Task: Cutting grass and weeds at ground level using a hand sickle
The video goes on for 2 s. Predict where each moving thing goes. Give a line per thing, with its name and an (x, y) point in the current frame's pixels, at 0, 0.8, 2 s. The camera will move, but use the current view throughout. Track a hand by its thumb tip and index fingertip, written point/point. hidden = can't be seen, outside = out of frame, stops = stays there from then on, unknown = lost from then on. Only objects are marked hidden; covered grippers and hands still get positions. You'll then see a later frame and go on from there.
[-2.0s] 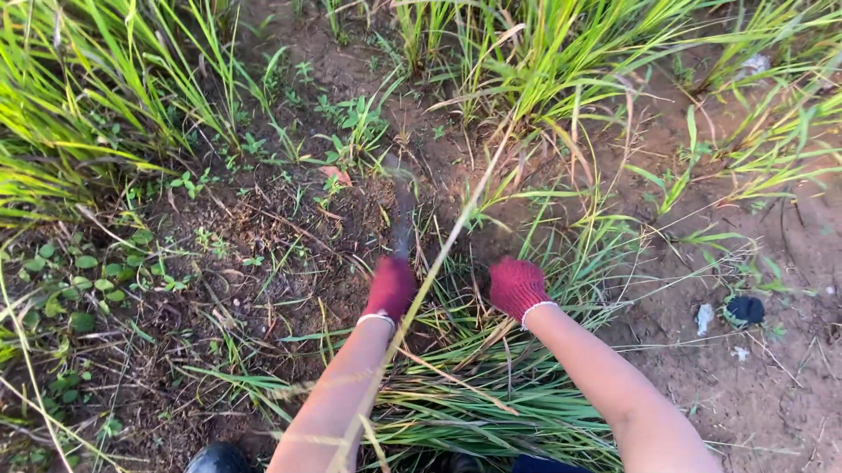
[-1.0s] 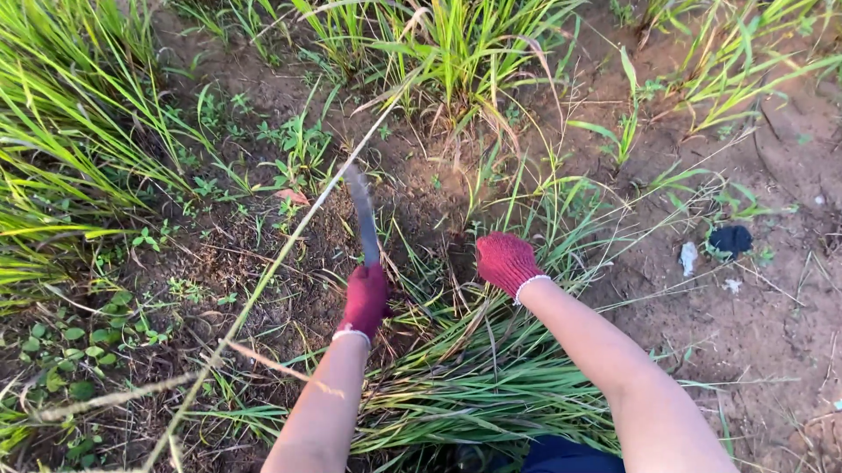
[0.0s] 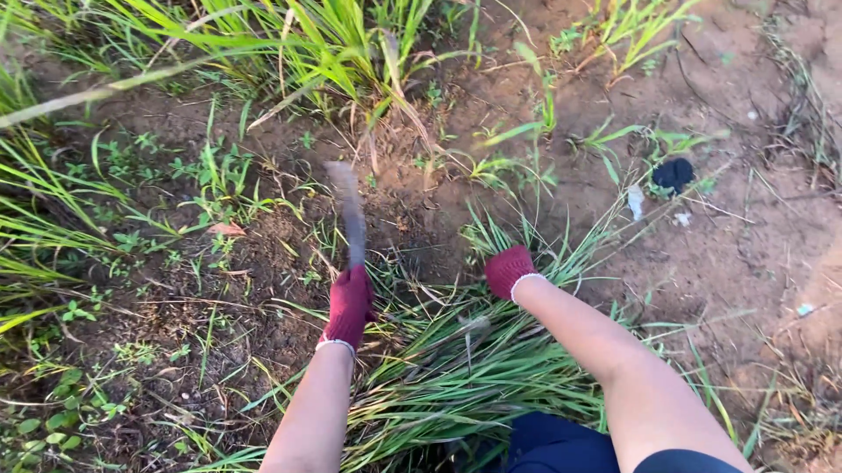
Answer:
curved metal hand sickle: (354, 234) (438, 289) (308, 255)
small tuft of green grass: (539, 260) (557, 270) (539, 279)
left hand: (373, 273)/(374, 282) (413, 316)/(409, 317) (335, 298)/(341, 299)
right hand: (495, 280)/(498, 269) (515, 277)/(522, 278) (423, 348)/(410, 324)

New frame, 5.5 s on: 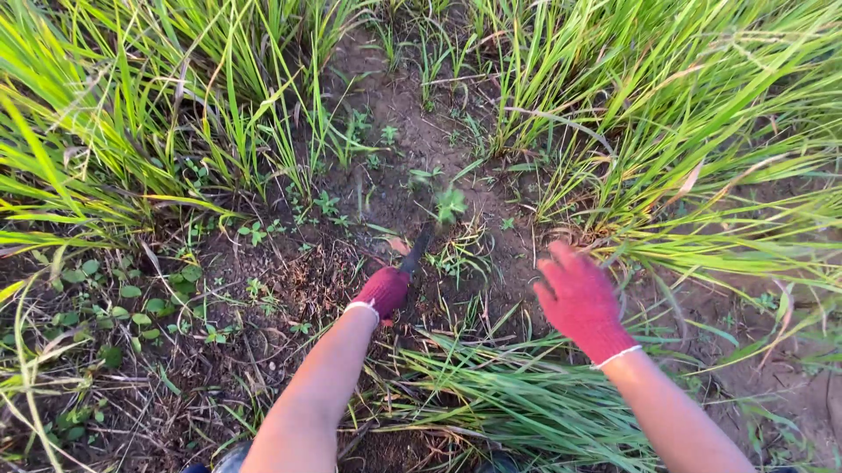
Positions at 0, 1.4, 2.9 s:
curved metal hand sickle: (417, 250) (461, 277) (414, 276)
left hand: (392, 282)/(391, 286) (434, 287)/(442, 289) (371, 300)/(397, 287)
right hand: (539, 285)/(546, 270) (501, 326)/(502, 314) (491, 329)/(491, 319)

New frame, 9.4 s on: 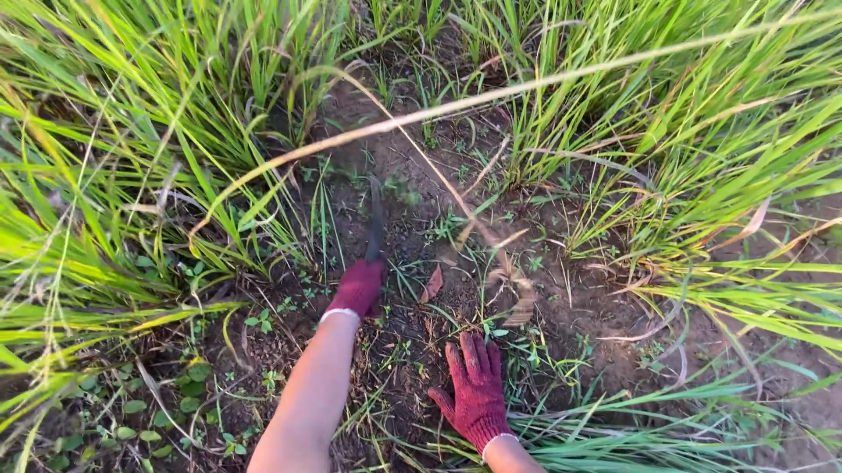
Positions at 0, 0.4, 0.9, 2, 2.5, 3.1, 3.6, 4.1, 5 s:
curved metal hand sickle: (375, 230) (416, 242) (394, 230) (373, 298) (329, 332) (278, 371) (302, 313) (325, 258) (250, 346)
left hand: (374, 250)/(380, 284) (395, 269)/(394, 284) (398, 275)/(411, 276) (326, 321)/(329, 314) (269, 331)/(257, 327) (245, 425)/(247, 432) (292, 308)/(291, 311) (311, 295)/(303, 301) (221, 387)/(239, 404)
right hand: (428, 389)/(447, 344) (434, 390)/(456, 347) (436, 386)/(459, 345) (438, 384)/(473, 347) (448, 384)/(475, 341) (347, 293)/(346, 294) (375, 283)/(376, 282) (377, 274)/(381, 281) (321, 273)/(295, 254)

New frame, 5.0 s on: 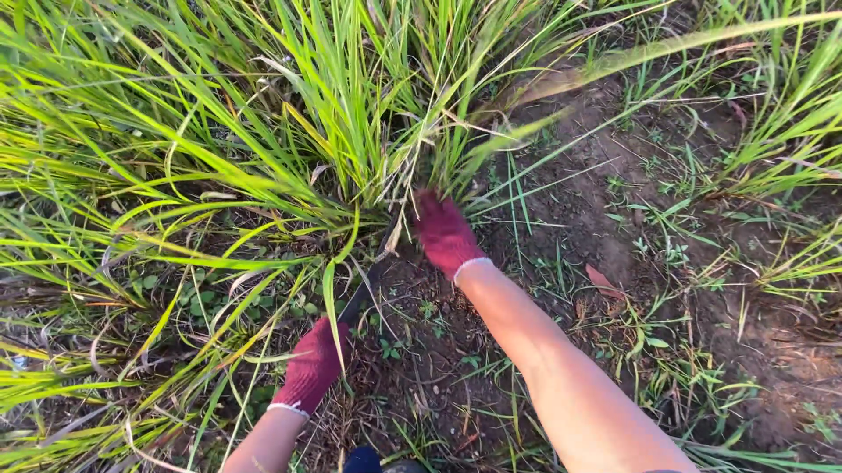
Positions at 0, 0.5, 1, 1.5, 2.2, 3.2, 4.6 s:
curved metal hand sickle: (364, 289) (418, 180) (411, 186) (390, 210) (401, 230) (414, 234) (366, 255)
bunch of long green grass: (458, 164) (516, 293) (518, 297) (528, 286) (545, 288) (578, 337) (609, 345)
left hand: (336, 321)/(347, 341) (363, 253)/(371, 252) (379, 254)/(375, 255) (373, 246)/(366, 249) (366, 264)/(362, 258) (361, 272)/(360, 269) (355, 290)/(344, 297)
right hand: (442, 233)/(419, 208) (432, 250)/(437, 258) (437, 253)/(444, 249) (426, 278)/(423, 263) (448, 247)/(453, 258) (483, 316)/(483, 315) (517, 323)/(518, 314)

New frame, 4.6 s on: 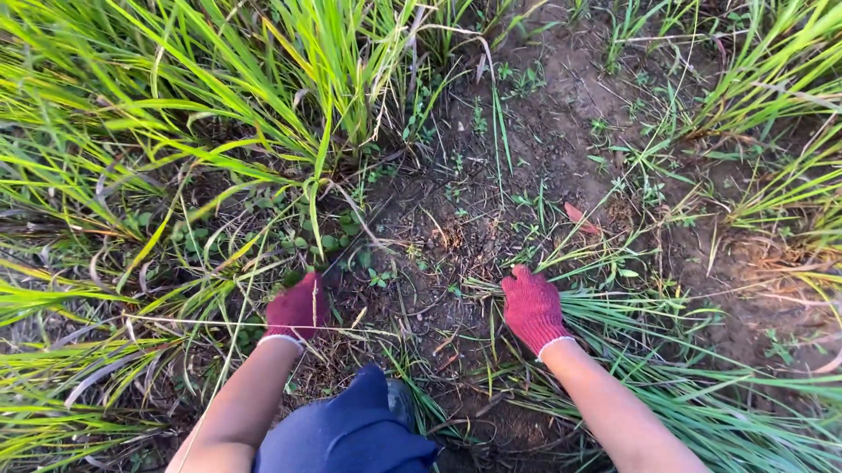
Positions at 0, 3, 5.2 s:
curved metal hand sickle: (350, 244) (507, 232) (694, 152)
bunch of long green grass: hidden (806, 314) (714, 324)
left hand: (342, 281)/(331, 289) (476, 256)/(464, 254) (619, 187)/(599, 182)
right hand: (508, 299)/(508, 290) (650, 263)/(669, 259) (647, 228)/(643, 241)

